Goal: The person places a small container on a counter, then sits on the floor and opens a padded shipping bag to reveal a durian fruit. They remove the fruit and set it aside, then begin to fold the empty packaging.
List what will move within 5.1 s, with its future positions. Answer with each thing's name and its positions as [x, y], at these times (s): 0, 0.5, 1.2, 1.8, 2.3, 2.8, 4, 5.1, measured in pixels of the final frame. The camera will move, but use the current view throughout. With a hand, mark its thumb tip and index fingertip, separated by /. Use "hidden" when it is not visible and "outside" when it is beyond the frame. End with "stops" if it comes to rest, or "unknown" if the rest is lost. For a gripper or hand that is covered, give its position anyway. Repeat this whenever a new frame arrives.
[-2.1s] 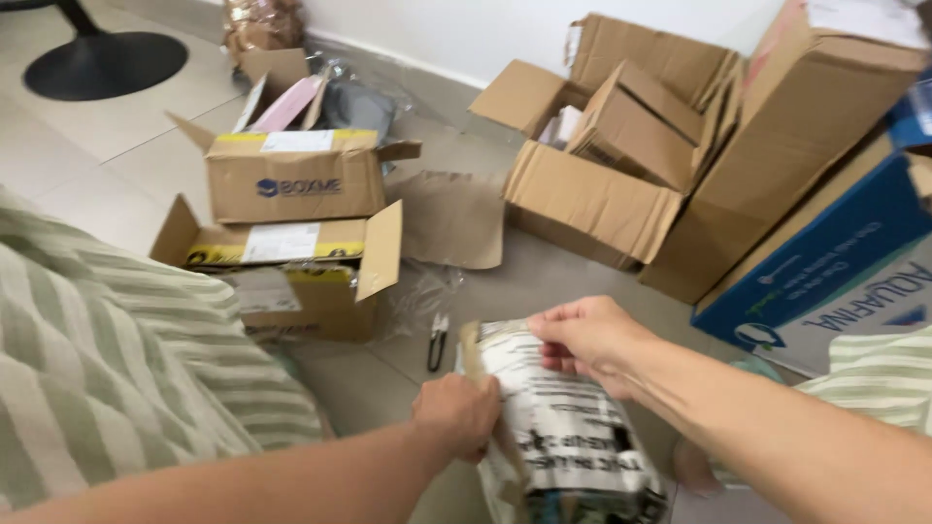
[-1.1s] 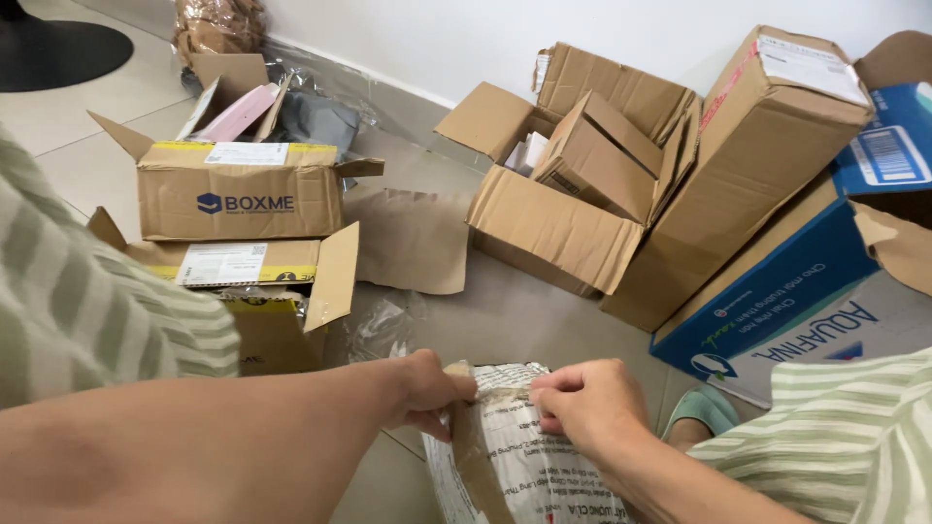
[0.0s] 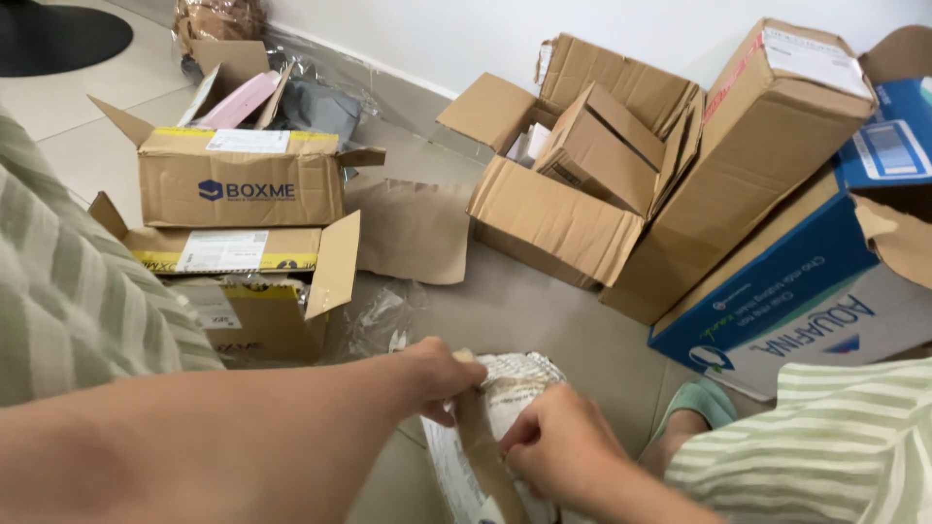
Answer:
taped printed cardboard parcel containing a durian: [495, 440] [524, 445] [537, 464] [545, 461] [528, 448] [541, 448] [542, 469] [552, 463]
small thin metal blade: hidden hidden hidden [560, 347] [483, 344] [581, 343] [621, 364] [628, 329]
left hand: [484, 370]/[461, 384] [490, 381]/[472, 407] [496, 459]/[483, 463] [504, 493]/[505, 490] [468, 477]/[480, 484] [466, 460]/[469, 446] [462, 443]/[447, 447] [596, 410]/[573, 384]
right hand: [517, 453]/[511, 455] [552, 523]/[547, 511] outside [572, 359]/[562, 364] [496, 343]/[487, 345] [589, 349]/[576, 361] [626, 367]/[620, 389] [631, 341]/[622, 345]

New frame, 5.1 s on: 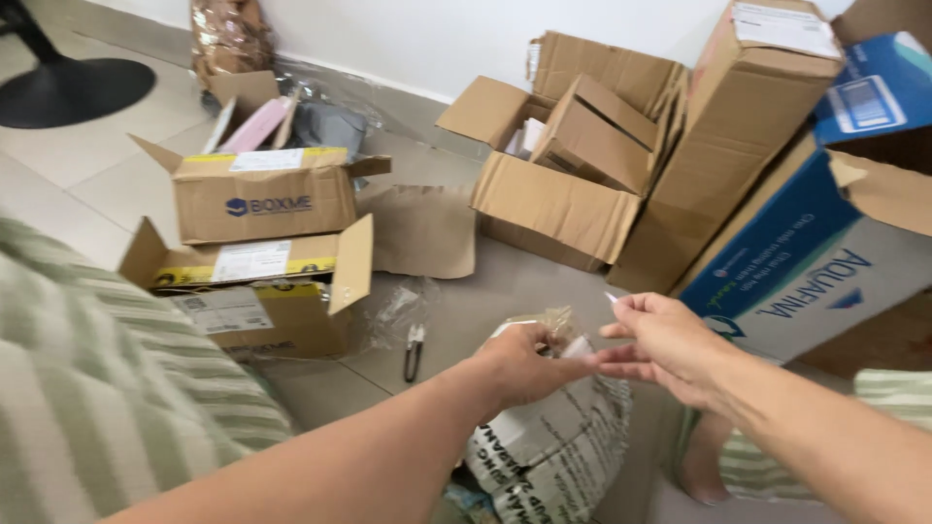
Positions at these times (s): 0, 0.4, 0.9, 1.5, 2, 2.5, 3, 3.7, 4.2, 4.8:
taped printed cardboard parcel containing a durian: [548, 425] [539, 426] [534, 434] [523, 434] [515, 435] [529, 415] [522, 424] [527, 408] [542, 425] [552, 402]
small thin metal blade: [612, 298] [593, 334] [555, 355] [595, 354] [582, 400] [586, 327] [588, 333] [578, 344] [602, 325] [577, 328]
left hand: [583, 371]/[564, 353] [561, 348]/[538, 349] [555, 374]/[532, 358] [557, 400]/[532, 364] [555, 424]/[532, 382] [594, 466]/[599, 459] [588, 464]/[610, 451] [604, 467]/[621, 445] [499, 370]/[489, 342] [527, 342]/[526, 341]
right hand: [614, 309]/[608, 314] [610, 340]/[606, 342] [568, 358]/[563, 356] [605, 353]/[601, 358] [590, 402]/[591, 401] [606, 333]/[599, 334] [606, 338]/[607, 340] [593, 352]/[589, 347] [617, 332]/[615, 336] [587, 329]/[583, 330]

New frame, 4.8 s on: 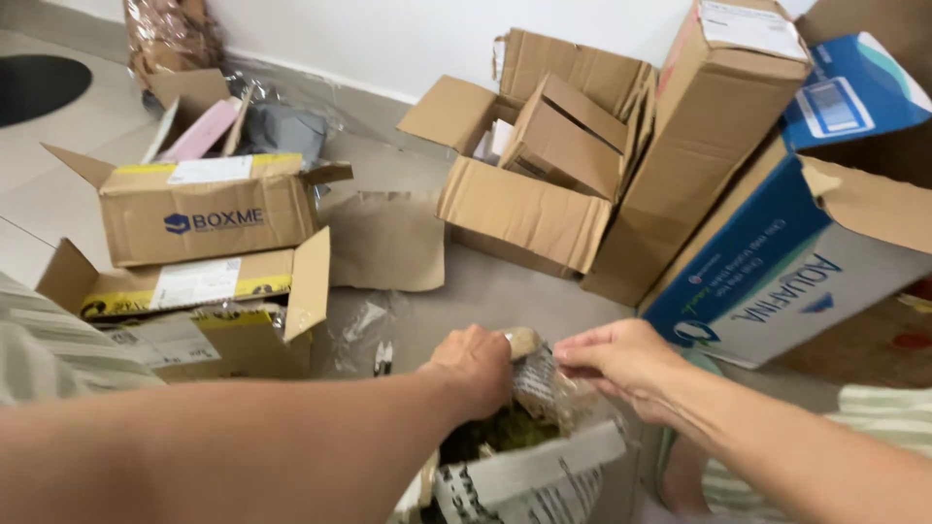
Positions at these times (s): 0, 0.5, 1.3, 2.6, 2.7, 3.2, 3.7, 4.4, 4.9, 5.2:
taped printed cardboard parcel containing a durian: [524, 437] [520, 427] [501, 437] [510, 421] [516, 431] [532, 458] [539, 460] [541, 458] [543, 463] [542, 467]
small thin metal blade: [549, 352] [529, 363] [537, 351] [530, 311] [527, 322] [551, 327] [550, 338] [548, 334] stops
left hand: [496, 372]/[496, 369] [484, 381]/[487, 375] [474, 350]/[464, 362] [487, 317]/[475, 334] [496, 329]/[485, 347] [518, 354]/[512, 369] [527, 361]/[517, 379] [523, 357]/[518, 369] stops
right hand: [560, 353]/[555, 354] [544, 356]/[546, 357] [553, 345]/[558, 344] [542, 293]/[543, 298] [538, 305]/[539, 310] [561, 308]/[564, 311] [555, 319]/[558, 319] [553, 320]/[556, 318] [552, 311]/[555, 309] [558, 308]/[562, 308]

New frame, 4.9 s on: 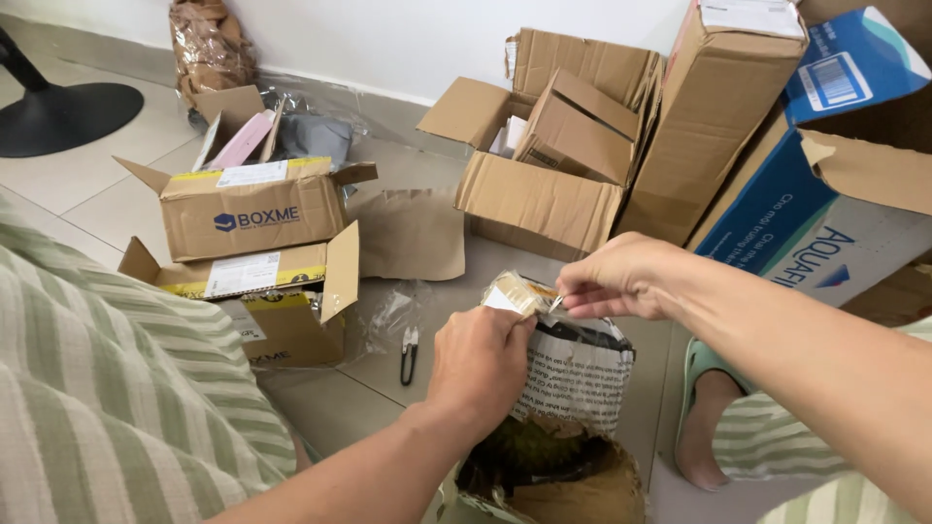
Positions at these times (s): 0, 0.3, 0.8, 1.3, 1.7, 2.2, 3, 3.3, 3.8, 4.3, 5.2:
taped printed cardboard parcel containing a durian: [550, 415] [550, 418] [546, 420] [550, 418] [545, 410] [545, 417] [535, 419] [523, 412] [497, 408] [486, 407] [500, 368]
small thin metal blade: [556, 303] [557, 300] [556, 295] [551, 305] [543, 305] [547, 297] [527, 296] [531, 240] [530, 326] [516, 395] [528, 255]
left hand: [528, 319]/[529, 329] [525, 323]/[526, 333] [524, 325]/[524, 337] [527, 328]/[524, 338] [522, 322]/[519, 335] [519, 323]/[520, 333] [510, 328]/[498, 359] [477, 311]/[493, 331] [441, 323]/[428, 319] [471, 422]/[448, 444] [420, 338]/[432, 352]
right hand: [562, 284]/[564, 283] [567, 281]/[571, 281] [565, 277]/[568, 279] [563, 287]/[566, 289] [553, 296]/[558, 307] [556, 294]/[558, 307] [531, 273]/[533, 288] [544, 238]/[547, 246] [546, 315]/[542, 324] [508, 394]/[522, 397] [528, 245]/[537, 246]

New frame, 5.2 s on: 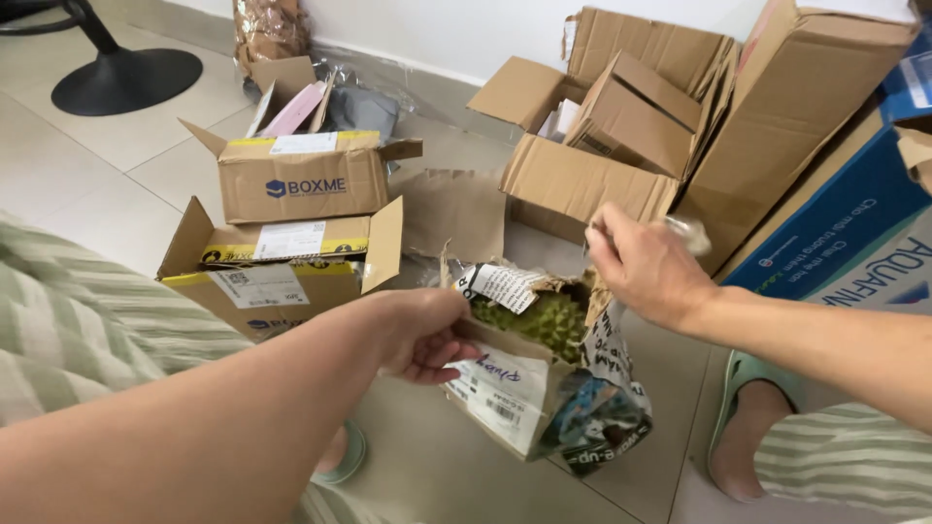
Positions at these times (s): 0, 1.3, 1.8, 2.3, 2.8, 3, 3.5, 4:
taped printed cardboard parcel containing a durian: [546, 364] [624, 365] [570, 413] [580, 324] [570, 338] [572, 343] [575, 356] [559, 364]
small thin metal blade: [587, 247] hidden hidden [790, 246] [649, 270] [647, 276] [656, 269] [632, 303]
left hand: [462, 324]/[474, 340] [637, 325]/[636, 247] [625, 505]/[609, 507] [625, 303]/[624, 306] [576, 329]/[603, 347] [578, 327]/[625, 360] [531, 337]/[555, 353] [546, 315]/[559, 341]
right hand: [588, 236]/[596, 238] [712, 310]/[693, 308] [724, 395]/[722, 400] [797, 258]/[788, 265] [667, 268]/[656, 282] [663, 277]/[654, 294] [678, 268]/[670, 287] [649, 297]/[644, 322]

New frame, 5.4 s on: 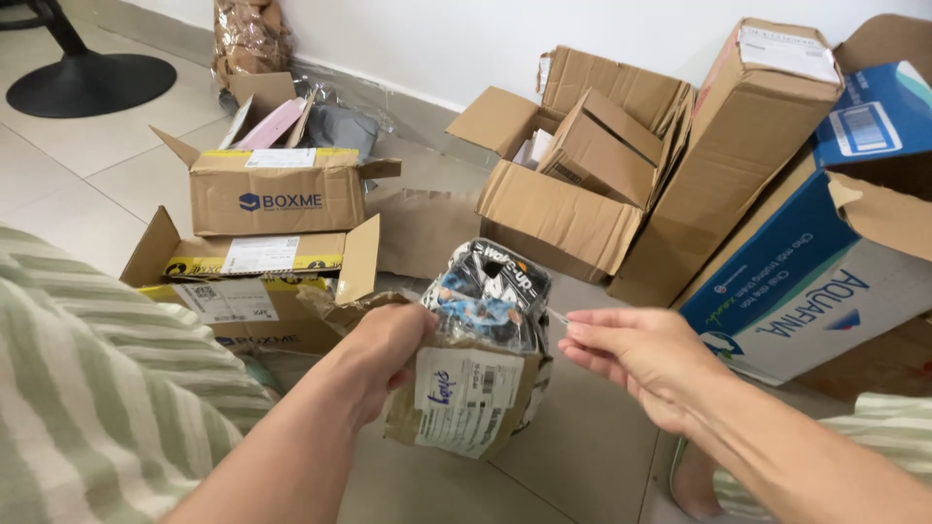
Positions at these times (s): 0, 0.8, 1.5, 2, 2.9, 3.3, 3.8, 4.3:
small thin metal blade: [558, 316] [458, 323] [479, 337] [482, 331] [567, 305] [552, 321] [521, 305] [575, 281]
left hand: [428, 325]/[436, 333] [452, 341]/[446, 326] [456, 352]/[451, 331] [461, 322]/[446, 311] [445, 327]/[432, 307] [470, 392]/[450, 307] [493, 399]/[451, 287] [490, 352]/[432, 310]
right hand: [575, 325]/[566, 322] [481, 327]/[470, 320] [500, 344]/[492, 336] [503, 335]/[494, 329] [583, 306]/[583, 312] [573, 321]/[571, 325] [543, 309]/[531, 314] [588, 292]/[582, 296]

